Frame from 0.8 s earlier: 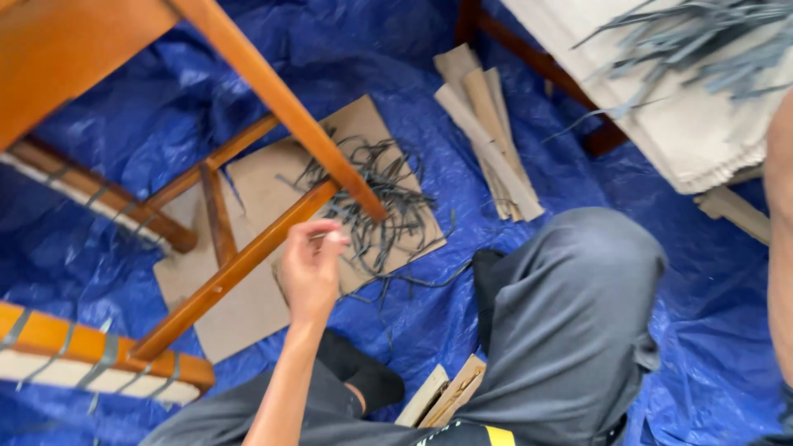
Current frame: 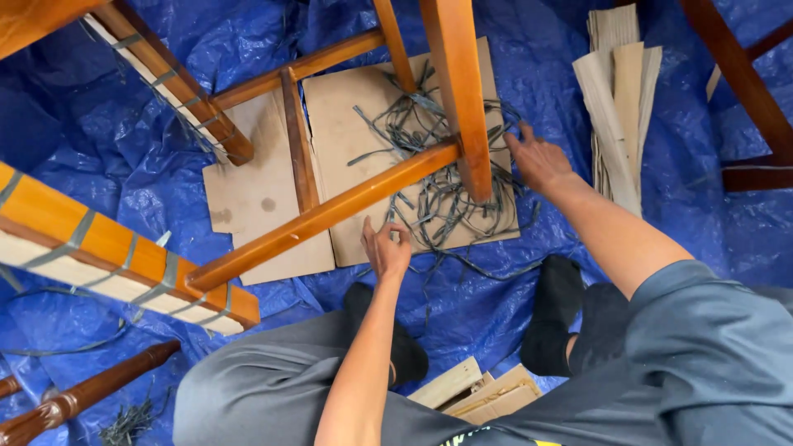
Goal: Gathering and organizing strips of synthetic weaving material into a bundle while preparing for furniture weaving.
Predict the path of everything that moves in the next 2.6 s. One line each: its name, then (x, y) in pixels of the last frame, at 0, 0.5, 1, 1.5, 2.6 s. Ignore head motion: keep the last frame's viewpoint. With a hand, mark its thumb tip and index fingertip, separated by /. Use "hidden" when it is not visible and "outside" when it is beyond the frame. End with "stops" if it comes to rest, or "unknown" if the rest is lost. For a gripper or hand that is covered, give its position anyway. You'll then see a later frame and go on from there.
bundle of grey weaving strips: (440, 173) (415, 168) (414, 186) (424, 201) (439, 202)
left hand: (405, 233)/(404, 229) (418, 202)/(389, 186) (418, 222)/(399, 205) (397, 228)/(391, 219) (431, 230)/(420, 216)
right hand: (530, 161)/(506, 132) (477, 168)/(474, 142) (441, 213)/(437, 205) (414, 250)/(406, 238) (497, 178)/(491, 180)

